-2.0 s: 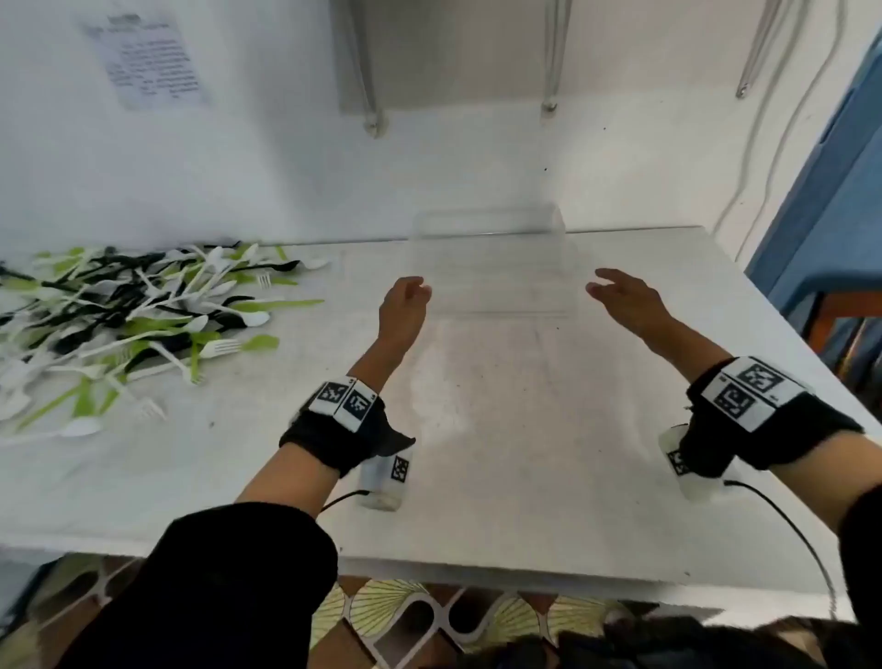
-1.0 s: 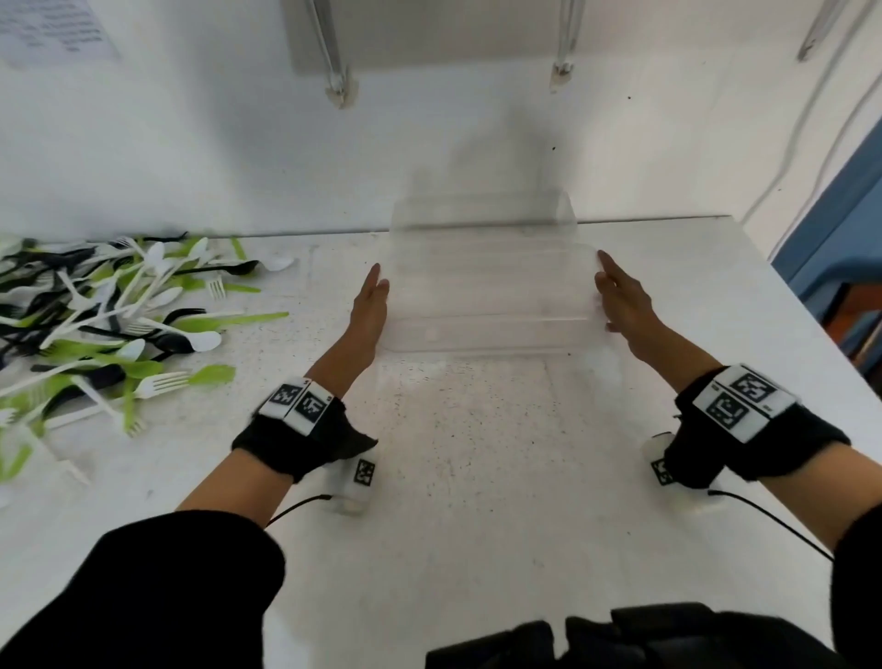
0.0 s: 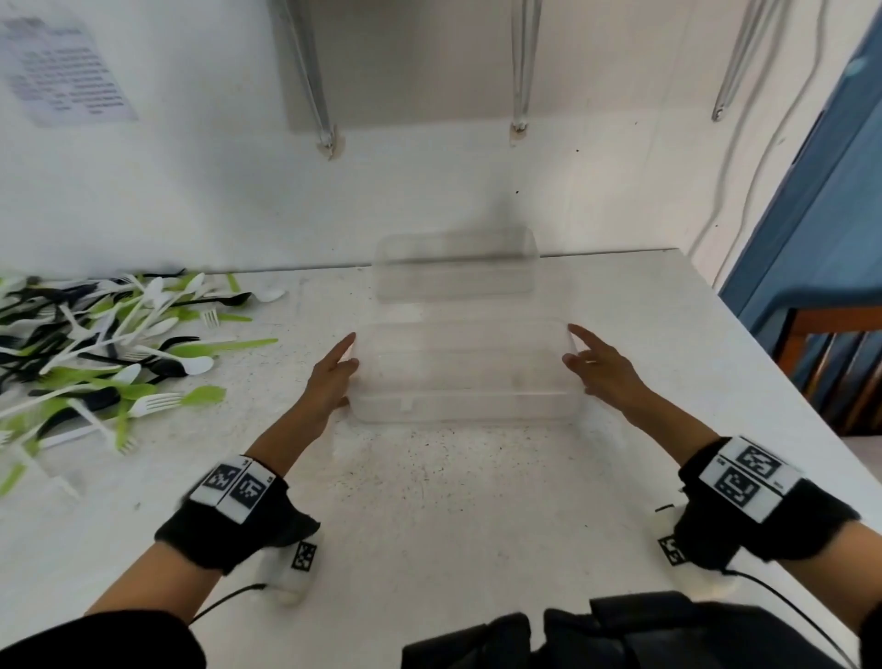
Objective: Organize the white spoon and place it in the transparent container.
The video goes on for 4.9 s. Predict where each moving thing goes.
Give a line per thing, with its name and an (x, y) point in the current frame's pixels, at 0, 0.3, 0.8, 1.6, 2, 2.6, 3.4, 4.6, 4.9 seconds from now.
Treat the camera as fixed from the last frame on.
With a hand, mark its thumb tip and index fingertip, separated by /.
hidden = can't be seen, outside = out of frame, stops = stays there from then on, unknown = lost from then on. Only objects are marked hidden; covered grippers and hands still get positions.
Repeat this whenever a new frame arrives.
transparent plastic container: (464, 371) (460, 343) (460, 343) (460, 343) (460, 343) (460, 343) hidden hidden hidden
bunch of white plastic spoons: hidden hidden hidden hidden (216, 354) (202, 297) (33, 390) outside outside
left hand: (354, 359)/(352, 332) (360, 342)/(365, 320) (233, 359)/(242, 339) (79, 371)/(96, 363) (105, 362)/(119, 353) (133, 361)/(129, 352) outside outside outside
right hand: (563, 353)/(568, 325) (545, 327)/(539, 302) (329, 347)/(311, 328) (193, 357)/(205, 352) (204, 371)/(215, 352) (192, 289)/(195, 291) (19, 409)/(33, 391) outside outside

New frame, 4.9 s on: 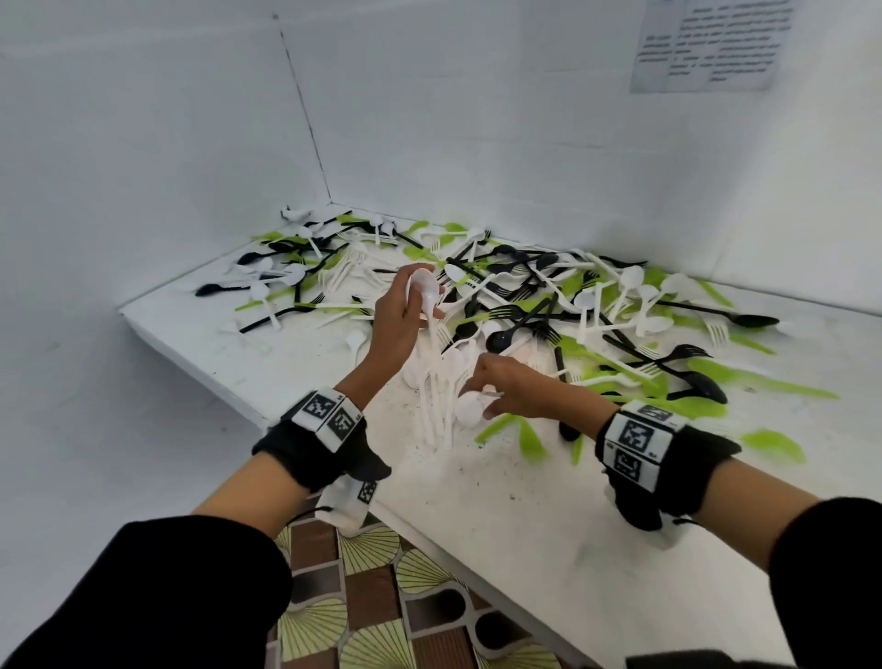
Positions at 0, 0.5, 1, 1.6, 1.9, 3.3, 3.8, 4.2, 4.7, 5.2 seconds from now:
bunch of white plastic spoons: (473, 404) (471, 392) (579, 271) (591, 310) (531, 316) (504, 286) (460, 322) (457, 331) (436, 343) (441, 346)
bunch of white plastic spoons: (425, 294) (414, 292) (456, 351) (454, 319) (416, 287) (416, 347) (418, 344) (422, 343) (387, 308) (383, 306)
left hand: (413, 281)/(428, 271) (420, 289)/(431, 294) (456, 372)/(463, 342) (474, 338)/(461, 328) (433, 271)/(442, 270) (424, 362)/(420, 341) (429, 357)/(422, 351) (431, 365)/(421, 353) (403, 292)/(409, 285) (395, 282)/(399, 277)
right hand: (486, 419)/(459, 393) (469, 403)/(464, 390) (570, 256)/(571, 255) (569, 301)/(582, 315) (512, 322)/(517, 326) (487, 285)/(499, 285) (446, 338)/(454, 324) (444, 347)/(455, 332) (414, 359)/(440, 348) (424, 360)/(452, 346)

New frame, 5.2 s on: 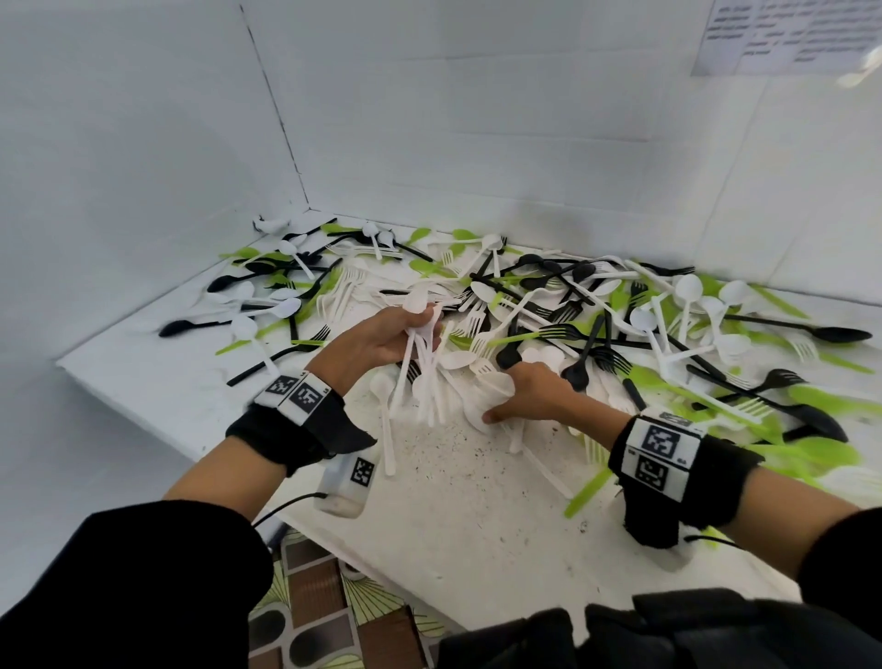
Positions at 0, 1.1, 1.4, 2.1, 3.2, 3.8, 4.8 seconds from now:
bunch of white plastic spoons: (496, 392) (579, 297) (561, 333) (612, 321) (728, 338) (667, 341) (739, 335)
bunch of white plastic spoons: (420, 348) (485, 394) (485, 395) (509, 303) (589, 310) (604, 294) (647, 300)
left hand: (433, 316)/(439, 311) (468, 427)/(491, 398) (470, 406)/(488, 386) (522, 298)/(526, 295) (589, 309)/(589, 304) (619, 289)/(630, 287) (675, 323)/(667, 312)
right hand: (479, 411)/(508, 390) (553, 292)/(561, 304) (543, 354)/(555, 343) (588, 341)/(605, 353) (701, 358)/(736, 363) (695, 345)/(682, 344) (763, 327)/(731, 306)

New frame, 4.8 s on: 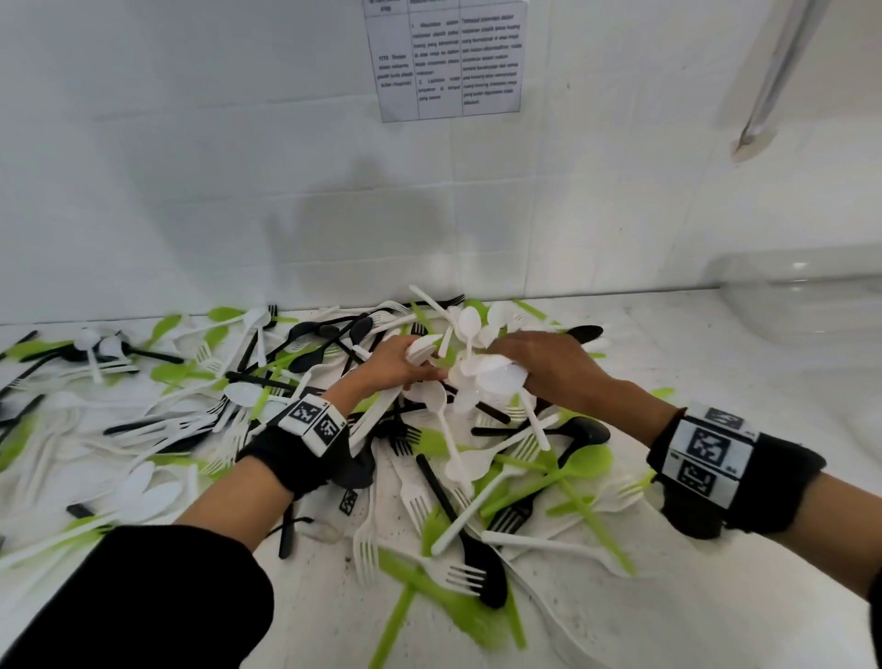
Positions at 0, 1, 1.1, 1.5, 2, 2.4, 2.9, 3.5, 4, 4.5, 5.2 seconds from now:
bunch of white plastic spoons: (498, 378) (555, 370) (553, 378) (506, 385) (501, 412) (592, 311) (606, 368) (545, 381) (673, 390) (698, 425) (677, 431)
bunch of white plastic spoons: (416, 356) (441, 395) (434, 384) (375, 356) (403, 333) (438, 381) (440, 355) (446, 382) (547, 443) (603, 419) (618, 439)
left hand: (448, 372)/(439, 363) (450, 421)/(443, 401) (444, 407)/(442, 389) (395, 329)/(403, 326) (427, 351)/(423, 337) (422, 402)/(443, 372) (446, 368)/(449, 352) (463, 364)/(479, 345) (560, 393)/(558, 389) (617, 363)/(624, 368) (651, 377)/(650, 389)
right hand: (512, 366)/(483, 349) (532, 370)/(538, 385) (524, 387)/(538, 389) (487, 415)/(506, 399) (494, 438)/(501, 414) (556, 331)/(568, 337) (576, 395)/(603, 396) (551, 411)/(562, 400) (632, 393)/(649, 402) (652, 420)/(678, 450) (641, 441)/(638, 430)

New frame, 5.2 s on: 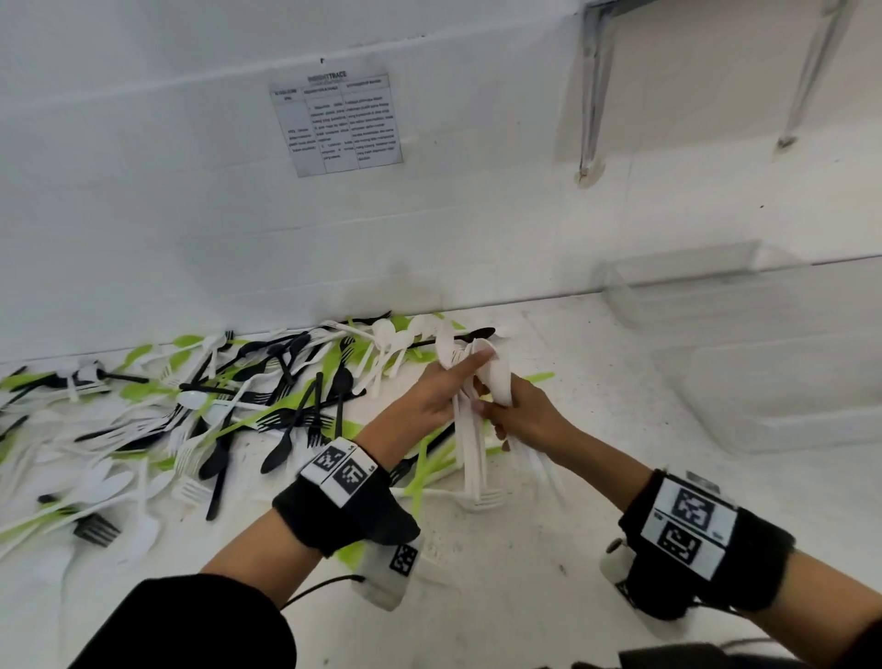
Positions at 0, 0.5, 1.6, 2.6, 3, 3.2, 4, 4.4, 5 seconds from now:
bunch of white plastic spoons: (503, 390) (525, 377) (485, 376) (463, 396) (466, 406) (466, 408) (477, 401) stops
left hand: (488, 353)/(487, 362) (457, 347)/(456, 341) (466, 349)/(469, 356) (469, 352)/(463, 341) (457, 337)/(468, 346) (456, 331)/(473, 342) (431, 350)/(450, 347) (470, 341)/(467, 340) (463, 328)/(470, 342)
right hand: (473, 399)/(478, 393) (486, 383)/(489, 387) (473, 395)/(475, 372) (450, 388)/(447, 396) (451, 400)/(444, 415) (443, 416)/(440, 417) (459, 401)/(458, 410) (457, 408)/(445, 398) (451, 401)/(445, 411)

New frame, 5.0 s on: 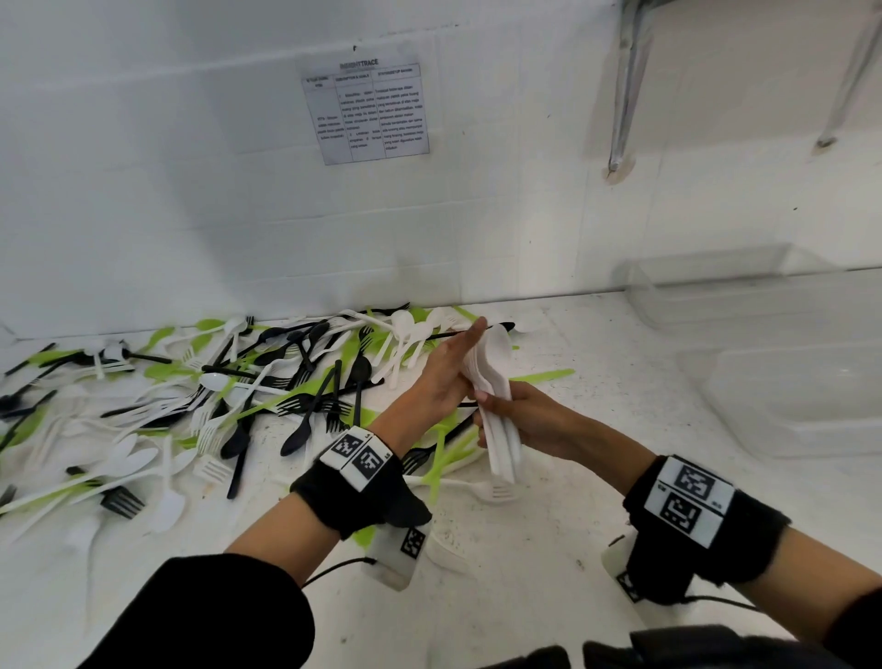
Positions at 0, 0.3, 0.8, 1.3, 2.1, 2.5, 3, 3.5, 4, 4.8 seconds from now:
bunch of white plastic spoons: (495, 396) (491, 408) (495, 391) (496, 394) (501, 390) (520, 385) (667, 394) (797, 372) (815, 352) (799, 392)
left hand: (487, 320)/(492, 334) (492, 333)/(501, 335) (505, 351)/(492, 322) (497, 336)/(490, 325) (502, 339)/(488, 335) (507, 340)/(499, 323) (641, 344)/(645, 334) (757, 336)/(759, 322) (804, 352)/(789, 325) (789, 392)/(781, 376)
right hand: (473, 392)/(466, 402) (473, 390)/(461, 407) (493, 375)/(474, 392) (491, 381)/(482, 384) (496, 384)/(494, 394) (517, 387)/(507, 394) (665, 412)/(673, 395) (811, 393)/(811, 370) (838, 379)/(816, 348) (811, 412)/(779, 377)

